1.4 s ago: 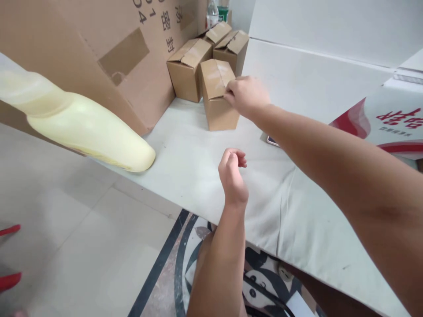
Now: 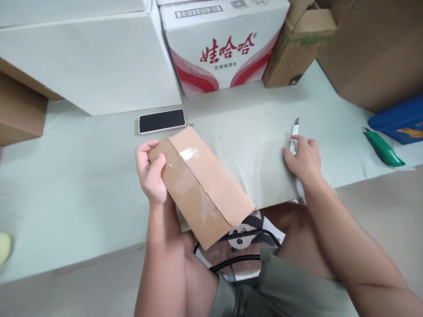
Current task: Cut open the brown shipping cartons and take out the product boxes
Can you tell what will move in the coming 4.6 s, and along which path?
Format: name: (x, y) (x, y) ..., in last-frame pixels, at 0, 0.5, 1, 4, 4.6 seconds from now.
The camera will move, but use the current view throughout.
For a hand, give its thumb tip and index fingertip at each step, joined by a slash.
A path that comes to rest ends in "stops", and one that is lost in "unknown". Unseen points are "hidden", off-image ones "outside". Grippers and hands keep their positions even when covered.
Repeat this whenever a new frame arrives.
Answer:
small brown shipping carton: (201, 186) (226, 185) (236, 185) (236, 194) (244, 177)
white utility knife: (294, 139) (301, 143) (288, 230) (263, 140) (263, 140)
white and teal product box: hidden hidden hidden (233, 190) (241, 173)
left hand: (164, 154)/(155, 146) (182, 158)/(181, 148) (199, 177)/(209, 160) (157, 168)/(174, 180) (297, 226)/(291, 216)
right hand: (284, 151)/(289, 139) (302, 151)/(299, 149) (270, 240)/(257, 226) unknown

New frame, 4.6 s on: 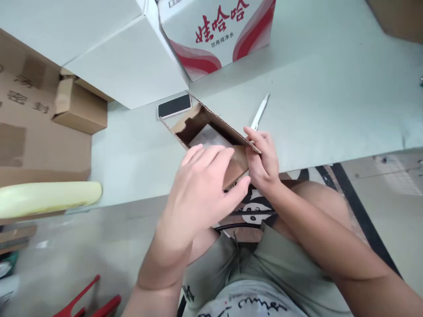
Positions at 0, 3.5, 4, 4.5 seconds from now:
small brown shipping carton: (211, 141) (216, 150) stops
white and teal product box: (209, 137) (122, 15) outside (183, 47)
right hand: (248, 149)/(238, 130) (269, 174)/(280, 114) (152, 18)/outside (178, 26)/(187, 38)

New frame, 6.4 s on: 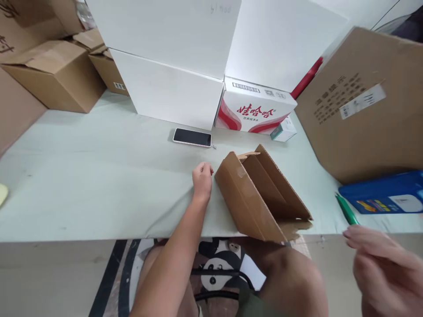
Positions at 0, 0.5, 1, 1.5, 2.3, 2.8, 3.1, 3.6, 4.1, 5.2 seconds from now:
small brown shipping carton: (261, 195) (264, 180) (319, 155) (302, 136) (294, 119) (289, 135) stops
small brown carton with torn seam: (110, 70) (110, 70) (110, 70) (110, 70) (110, 70) (110, 70) (110, 70) (73, 93) (75, 106) (93, 125)
left hand: (208, 166)/(209, 174) (202, 169)/(203, 178) (207, 169)/(206, 177) (222, 170)/(222, 177) (218, 168)/(212, 175) (188, 168)/(179, 180) (154, 170)/(144, 183) (122, 175)/(106, 189) (116, 173)/(102, 189) (127, 163)/(122, 181)
right hand: (326, 250)/(330, 243) (295, 215)/(303, 227) (343, 180)/(354, 182) (320, 155)/(323, 154) (301, 128)/(301, 134) unknown

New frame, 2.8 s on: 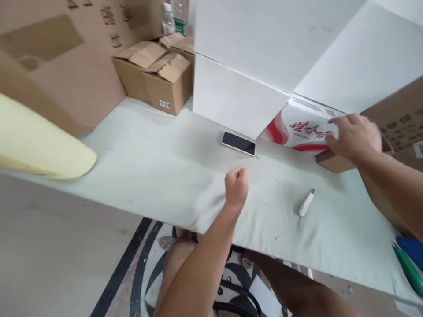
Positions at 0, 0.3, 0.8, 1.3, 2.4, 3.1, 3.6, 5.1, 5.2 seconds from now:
small brown carton with torn seam: (169, 82) (169, 82) (166, 86) (174, 96) (182, 114) (267, 207) (278, 209) (296, 215) (292, 215)
white utility knife: (306, 203) (306, 203) (306, 203) (306, 203) (306, 203) (306, 203) (306, 203) hidden (351, 232)
left hand: (242, 171)/(236, 181) (212, 166)/(205, 176) (187, 164)/(176, 173) (185, 162)/(177, 173) (197, 155)/(194, 170) (260, 175)/(250, 162) (277, 171)/(265, 159) (298, 195)/(287, 168) (294, 191)/(286, 168)

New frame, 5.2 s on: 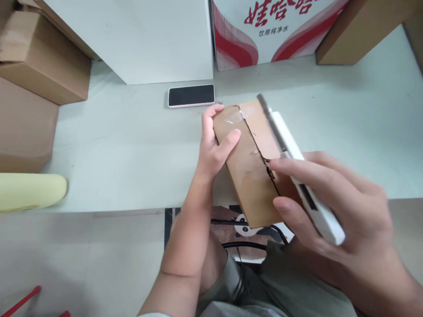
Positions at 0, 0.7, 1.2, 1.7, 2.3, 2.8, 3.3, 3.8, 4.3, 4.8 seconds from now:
white utility knife: (301, 172) (293, 156) (291, 156) (274, 158) (262, 154) (262, 154) (271, 166) (258, 158) (261, 161) (409, 101)
left hand: (236, 137)/(225, 108) (226, 134)/(222, 110) (228, 133)/(222, 110) (228, 133)/(222, 111) (228, 134)/(223, 111) (226, 132)/(222, 111) (227, 133)/(222, 111) (227, 133)/(223, 111) (226, 131)/(222, 111) (219, 131)/(218, 111)
right hand: (276, 198)/(266, 176) (274, 172)/(261, 145) (274, 170)/(263, 143) (257, 177)/(251, 146) (249, 171)/(241, 142) (264, 174)/(246, 147) (275, 186)/(249, 159) (262, 179)/(245, 150) (263, 178)/(243, 154) (367, 164)/(378, 128)

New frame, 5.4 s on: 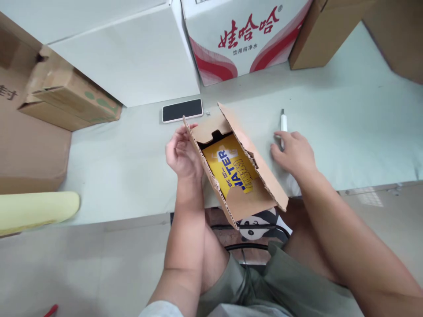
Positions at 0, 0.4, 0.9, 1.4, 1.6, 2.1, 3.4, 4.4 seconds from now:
small brown carton with torn seam: (235, 167) (237, 167) (249, 161) (245, 155) (244, 153) (259, 153) (275, 153) (320, 178)
yellow product box: (229, 167) (237, 164) (249, 158) (253, 164) (255, 164) (244, 161) (255, 137) (250, 231)
left hand: (170, 132)/(190, 127) (198, 132)/(193, 120) (177, 135)/(196, 158) (171, 147)/(186, 156) (160, 140)/(161, 138) (250, 142)/(232, 156) (281, 132)/(229, 109) (203, 230)/(226, 213)
right hand: (272, 144)/(274, 133) (290, 205)/(291, 174) (307, 153)/(310, 160) (301, 184)/(279, 174) (287, 180)/(274, 170) (292, 176)/(279, 166) (282, 170)/(274, 156) (306, 283)/(264, 272)

